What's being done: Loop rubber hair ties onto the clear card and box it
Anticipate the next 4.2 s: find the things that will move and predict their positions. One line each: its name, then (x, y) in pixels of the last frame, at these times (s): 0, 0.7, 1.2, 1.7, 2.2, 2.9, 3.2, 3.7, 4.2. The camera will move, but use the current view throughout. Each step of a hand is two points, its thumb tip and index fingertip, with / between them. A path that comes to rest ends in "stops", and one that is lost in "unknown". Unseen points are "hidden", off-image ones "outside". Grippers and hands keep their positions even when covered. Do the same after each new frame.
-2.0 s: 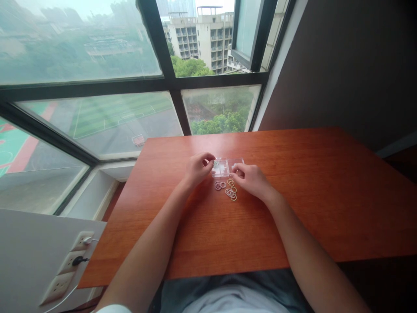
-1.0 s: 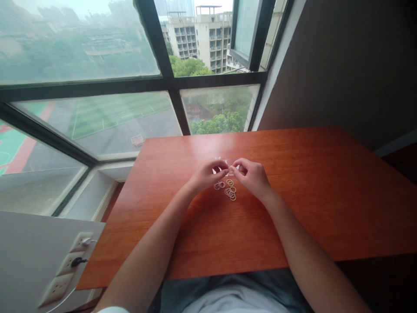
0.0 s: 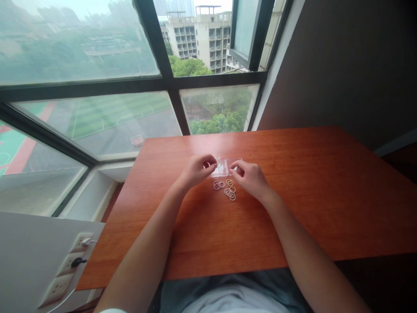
yellow hair tie: (229, 182) (229, 182) (230, 182) (229, 173) (227, 171) (215, 171) hidden hidden hidden
left hand: (217, 166)/(218, 168) (211, 164)/(212, 165) (212, 164)/(213, 165) (214, 165)/(214, 166) (227, 171)/(226, 173) (213, 164)/(213, 165) stops
right hand: (233, 172)/(232, 172) (233, 176)/(232, 176) (234, 182)/(232, 184) (232, 174)/(231, 175) (232, 173)/(231, 172) (233, 172)/(232, 172) (233, 174)/(232, 175) (235, 181)/(232, 182) (232, 182)/(232, 183)

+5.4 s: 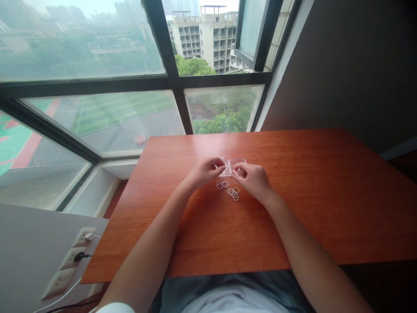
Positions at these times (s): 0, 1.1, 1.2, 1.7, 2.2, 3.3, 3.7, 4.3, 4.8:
yellow hair tie: (229, 169) (218, 169) hidden hidden hidden hidden hidden hidden hidden
yellow hair tie: (236, 190) (236, 190) (236, 190) (235, 189) (236, 185) (232, 169) (234, 170) (218, 170) hidden
left hand: (226, 169)/(226, 171) (217, 163)/(218, 165) (216, 163)/(216, 164) (215, 165)/(217, 165) (217, 165)/(218, 166) (229, 170)/(228, 172) (231, 171)/(231, 173) (216, 164)/(217, 165) (216, 164)/(217, 165)
right hand: (235, 173)/(235, 173) (237, 171)/(234, 169) (237, 171)/(233, 170) (238, 187)/(237, 189) (239, 183)/(238, 184) (238, 169)/(237, 169) (237, 170)/(236, 170) (239, 171)/(237, 171) (234, 194)/(238, 193)

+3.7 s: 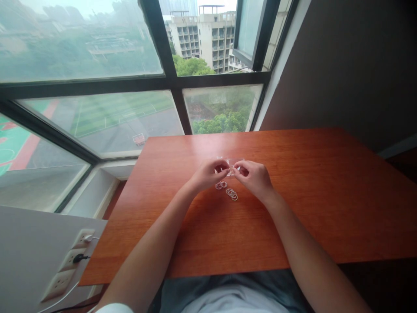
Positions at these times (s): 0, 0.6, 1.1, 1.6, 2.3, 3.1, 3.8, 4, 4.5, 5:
yellow hair tie: (232, 170) (217, 170) hidden hidden hidden hidden hidden hidden hidden hidden
white hair tie: (235, 197) (235, 197) (234, 197) (232, 189) (233, 190) (229, 173) (218, 170) (217, 173) hidden hidden
white hair tie: (233, 195) (233, 195) (232, 195) (229, 187) stops
white hair tie: (231, 193) (231, 193) (230, 193) (228, 186) stops
left hand: (229, 171)/(229, 173) (215, 164)/(216, 165) (214, 164)/(216, 165) (214, 164)/(216, 165) (214, 165)/(216, 166) (229, 172)/(228, 174) (218, 168)/(219, 170) (215, 167)/(217, 168) stops
right hand: (235, 170)/(235, 170) (237, 171)/(236, 171) (233, 194)/(236, 193) (231, 182)/(232, 185) (237, 187)/(235, 190) (235, 175)/(233, 176) (236, 174)/(234, 175) (235, 174)/(233, 175) (234, 176)/(232, 178) (232, 186)/(230, 188)

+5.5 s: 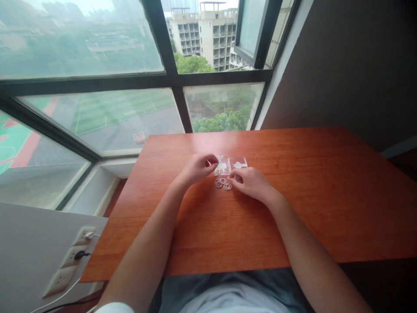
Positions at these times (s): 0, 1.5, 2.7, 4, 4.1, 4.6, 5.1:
white hair tie: (230, 177) (221, 170) hidden hidden hidden hidden hidden
white hair tie: (229, 186) (229, 186) (229, 184) (233, 170) (232, 170) (222, 168) hidden
left hand: (216, 166)/(218, 167) (221, 163)/(223, 162) (218, 161)/(221, 160) (232, 171)/(232, 173) (231, 169)/(230, 171) (220, 160)/(220, 161) (218, 162)/(220, 161)
right hand: (232, 180)/(231, 181) (233, 175)/(230, 175) (233, 183)/(232, 184) (235, 170)/(235, 169) (235, 170)/(235, 169) (234, 172)/(232, 172) (232, 176)/(231, 176)

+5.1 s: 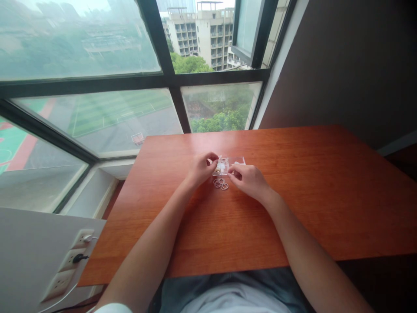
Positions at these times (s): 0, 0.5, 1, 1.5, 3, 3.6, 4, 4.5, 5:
white hair tie: (224, 186) (224, 187) (224, 187) (229, 173) (220, 170) hidden hidden hidden hidden
pale pink hair tie: (221, 181) (221, 181) (221, 181) (221, 181) (221, 181) (222, 180) (225, 181) (228, 164) (229, 165)
left hand: (217, 162)/(219, 161) (213, 162)/(215, 161) (212, 164)/(214, 163) (214, 164)/(217, 163) (217, 160)/(219, 157) (217, 160)/(219, 158) (216, 161)/(220, 159) (224, 164)/(226, 163) (230, 167)/(230, 169)
right hand: (231, 176)/(230, 176) (229, 186)/(227, 186) (230, 185)/(228, 187) (232, 176)/(231, 176) (231, 181)/(230, 182) (226, 186)/(222, 181) (227, 186)/(227, 188) (231, 169)/(231, 169) (232, 166)/(233, 167)

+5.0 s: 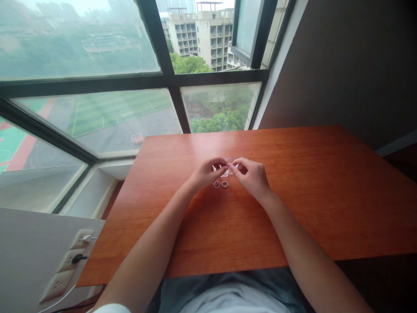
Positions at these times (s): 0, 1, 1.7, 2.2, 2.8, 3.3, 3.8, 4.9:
pale pink hair tie: (229, 165) (219, 167) hidden hidden hidden hidden hidden hidden
pink hair tie: (217, 183) (217, 183) (223, 177) (227, 167) (223, 165) (220, 167) hidden hidden
left hand: (230, 168)/(230, 169) (218, 159)/(218, 157) (218, 160)/(219, 159) (224, 168)/(228, 167) (224, 164)/(224, 165) (218, 158)/(217, 159) stops
right hand: (232, 167)/(232, 167) (228, 182)/(228, 183) (226, 181)/(226, 182) (229, 171)/(228, 171) (232, 169)/(231, 169) (232, 182)/(231, 183) (232, 182)/(231, 183) (228, 178)/(228, 178)

